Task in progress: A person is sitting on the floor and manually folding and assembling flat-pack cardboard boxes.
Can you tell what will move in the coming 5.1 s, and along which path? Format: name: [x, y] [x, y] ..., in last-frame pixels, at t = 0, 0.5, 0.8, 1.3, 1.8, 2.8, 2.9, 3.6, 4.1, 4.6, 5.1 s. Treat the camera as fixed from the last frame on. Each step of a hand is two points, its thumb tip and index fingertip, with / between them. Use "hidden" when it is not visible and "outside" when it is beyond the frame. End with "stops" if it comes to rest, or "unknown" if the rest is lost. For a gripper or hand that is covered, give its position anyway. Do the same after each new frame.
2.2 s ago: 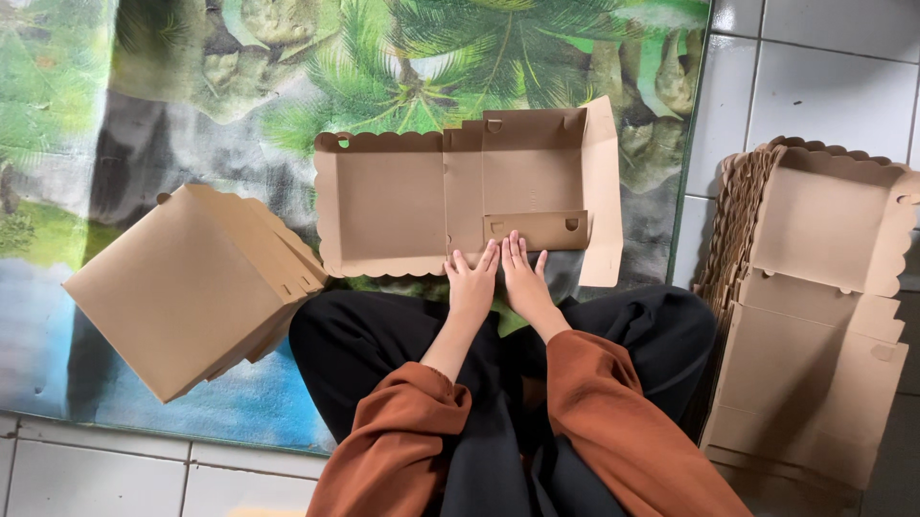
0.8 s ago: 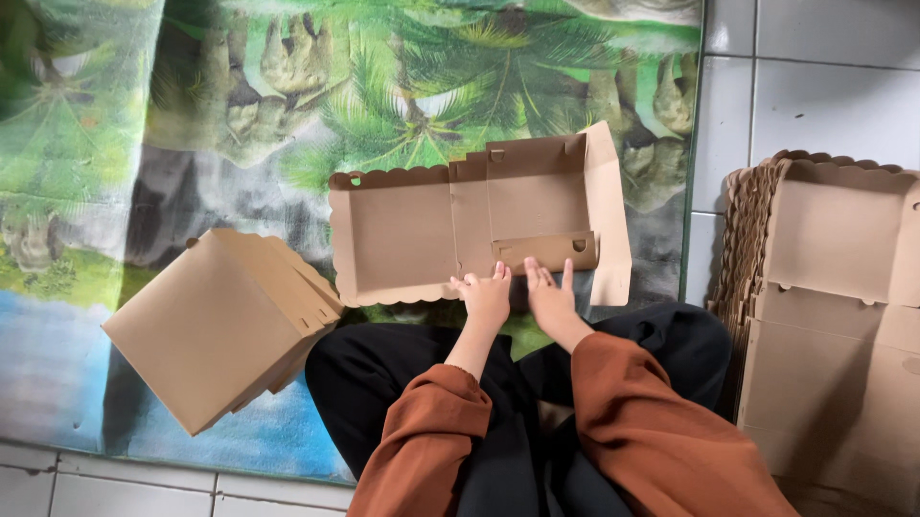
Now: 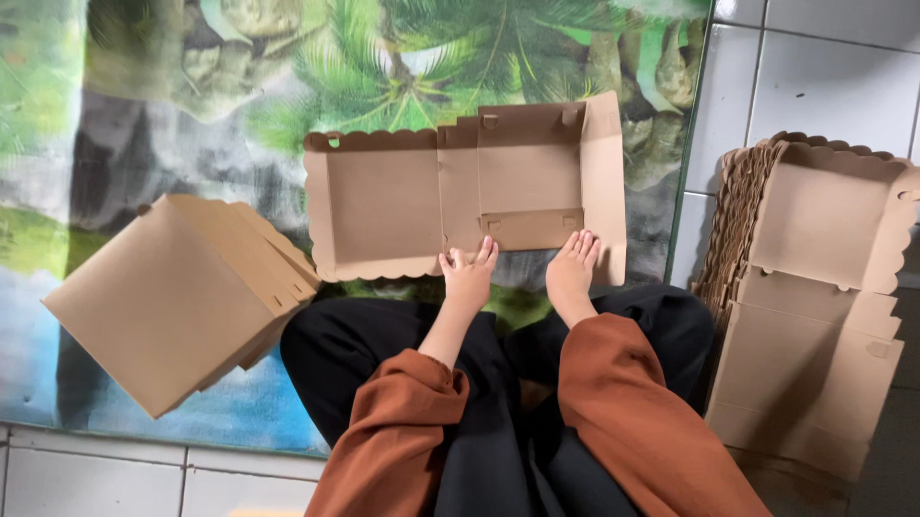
unfolded brown cardboard box with scalloped lid: [464, 192] [465, 193] [468, 194] [466, 194] [462, 194] [489, 191] [490, 190] [493, 188] stops
left hand: [476, 280]/[493, 247] [475, 288]/[493, 246] [476, 292]/[492, 251] [479, 289]/[493, 246] [481, 288]/[492, 247] [463, 264]/[470, 247] [461, 264]/[469, 248] [482, 275]/[486, 246] stops
right hand: [570, 257]/[576, 235] [499, 274]/[499, 243] [503, 265]/[501, 235] [536, 264]/[528, 217] [557, 260]/[564, 222] [551, 274]/[541, 264] [533, 295]/[527, 282] [515, 285]/[491, 247] [506, 279]/[490, 246] [506, 288]/[492, 251] [538, 289]/[516, 247]

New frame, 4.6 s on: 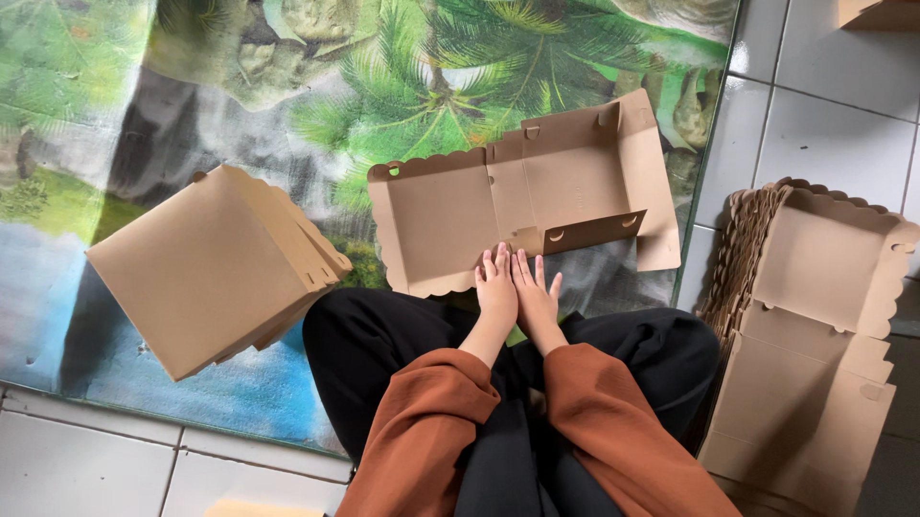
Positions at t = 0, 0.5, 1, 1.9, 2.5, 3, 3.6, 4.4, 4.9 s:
unfolded brown cardboard box with scalloped lid: [520, 197] [522, 200] [540, 199] [582, 192] [583, 190] stops
left hand: [502, 284]/[507, 256] [497, 287]/[506, 256] [494, 299]/[508, 279] [473, 316]/[477, 288] [495, 307]/[500, 283] [500, 302]/[494, 282] [493, 304]/[498, 281] [489, 320]/[497, 283] [488, 318]/[497, 282]
right hand: [521, 293]/[511, 257] [551, 298]/[533, 256] [568, 290]/[556, 250] [531, 318]/[505, 281] [524, 325]/[501, 282] [525, 308]/[513, 272] [567, 290]/[566, 250] [531, 317]/[515, 286] [533, 323]/[516, 285]

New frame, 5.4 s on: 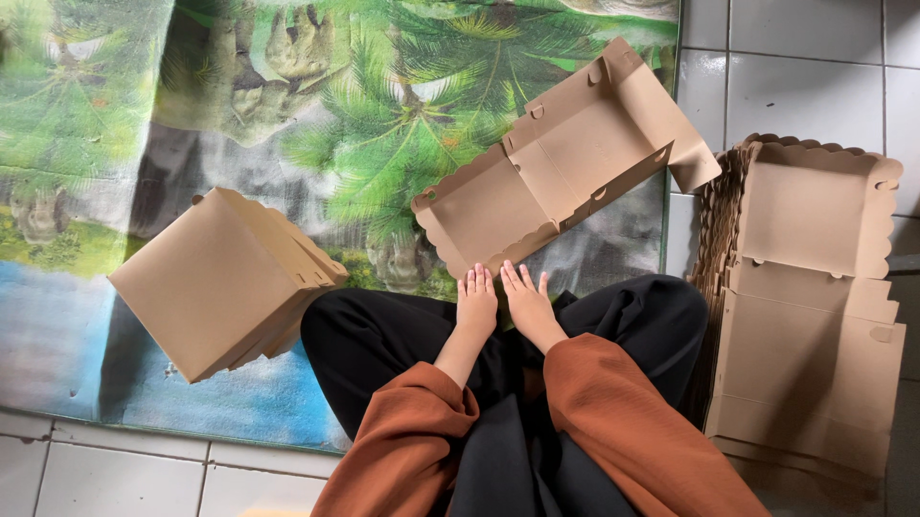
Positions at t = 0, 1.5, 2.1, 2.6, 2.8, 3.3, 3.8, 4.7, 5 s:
unfolded brown cardboard box with scalloped lid: [552, 164] [552, 164] [551, 163] [545, 165] [545, 166] [490, 169] [453, 161] stops
left hand: [483, 303]/[487, 270] [485, 301]/[487, 269] [486, 294]/[486, 271] [472, 287]/[474, 262] [487, 284]/[483, 279] [498, 301]/[499, 298] [494, 303]/[504, 270] stops
right hand: [524, 303]/[503, 268] [524, 302]/[503, 269] [536, 277]/[517, 247] [537, 283]/[527, 259] [509, 280]/[523, 262] [502, 278]/[516, 248] [535, 250]/[536, 234] [534, 294]/[517, 269] [530, 300]/[518, 271]

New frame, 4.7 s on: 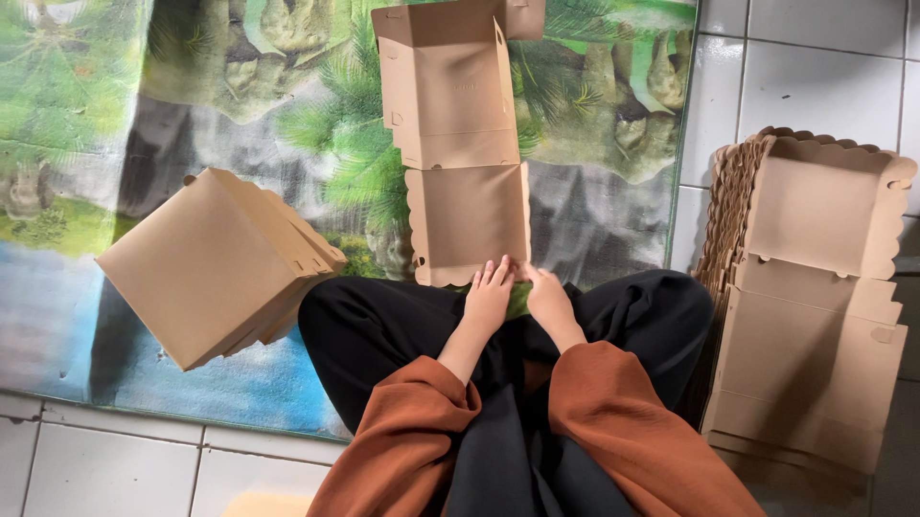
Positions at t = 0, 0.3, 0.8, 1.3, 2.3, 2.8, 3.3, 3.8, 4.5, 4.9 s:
unfolded brown cardboard box with scalloped lid: [459, 146] [460, 147] [458, 147] [459, 149] [472, 138] stops
left hand: [496, 297]/[512, 270] [495, 301]/[513, 268] [501, 293]/[515, 268] [491, 289]/[506, 258] [485, 310]/[471, 274] [483, 297]/[474, 270] [484, 303]/[472, 269] [470, 281]/[474, 265] [476, 276]/[482, 265] [474, 271]/[484, 268]
right hand: [541, 288]/[524, 262] [537, 294]/[525, 264] [532, 293]/[527, 266] [538, 299]/[528, 274] [539, 301]/[531, 261] [504, 293]/[480, 270] [556, 267]/[547, 250] [554, 266]/[560, 240] [543, 256]/[543, 249] [545, 256]/[544, 261]

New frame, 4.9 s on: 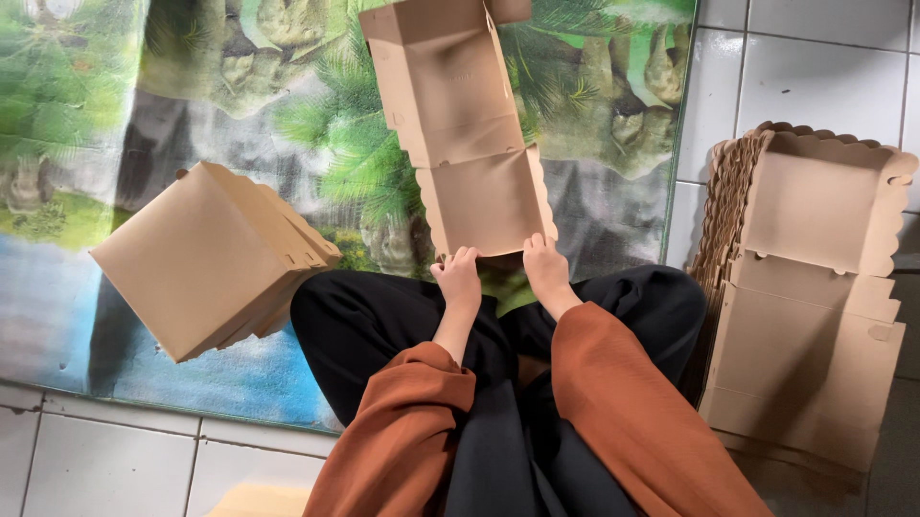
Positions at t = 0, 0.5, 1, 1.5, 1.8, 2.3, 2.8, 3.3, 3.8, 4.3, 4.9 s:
left hand: [465, 265]/[475, 261] [496, 261]/[485, 261] [488, 254]/[470, 250] [486, 253]/[467, 245] [484, 253]/[467, 244] [489, 253]/[466, 243] [488, 253]/[466, 244] [488, 257]/[467, 247] [486, 280]/[485, 249] [508, 291]/[483, 260] [488, 287]/[475, 264]
right hand: [536, 250]/[535, 255] [531, 246]/[539, 242] [527, 244]/[548, 236] [496, 286]/[482, 249] [505, 289]/[490, 250] [530, 280]/[510, 250] [534, 285]/[517, 250] [529, 290]/[518, 252] [530, 291]/[517, 252] [530, 292]/[518, 254] [504, 290]/[480, 262]

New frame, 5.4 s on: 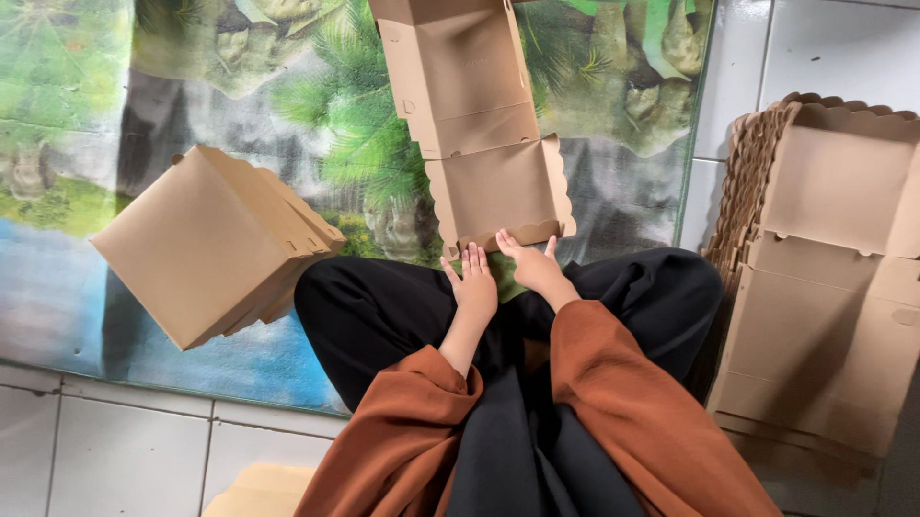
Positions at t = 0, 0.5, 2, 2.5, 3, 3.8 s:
unfolded brown cardboard box with scalloped lid: [473, 121] [474, 119] [467, 144] [473, 185] [464, 186] [465, 182]
left hand: [479, 276]/[481, 247] [481, 271]/[482, 236] [531, 285]/[529, 271] [479, 253]/[490, 231] [493, 243]/[497, 226] [499, 245]/[506, 210]
right hand: [530, 272]/[498, 235] [548, 252]/[536, 224] [550, 254]/[558, 236] [622, 216]/[632, 181] [539, 236]/[533, 227] [534, 251]/[508, 208]

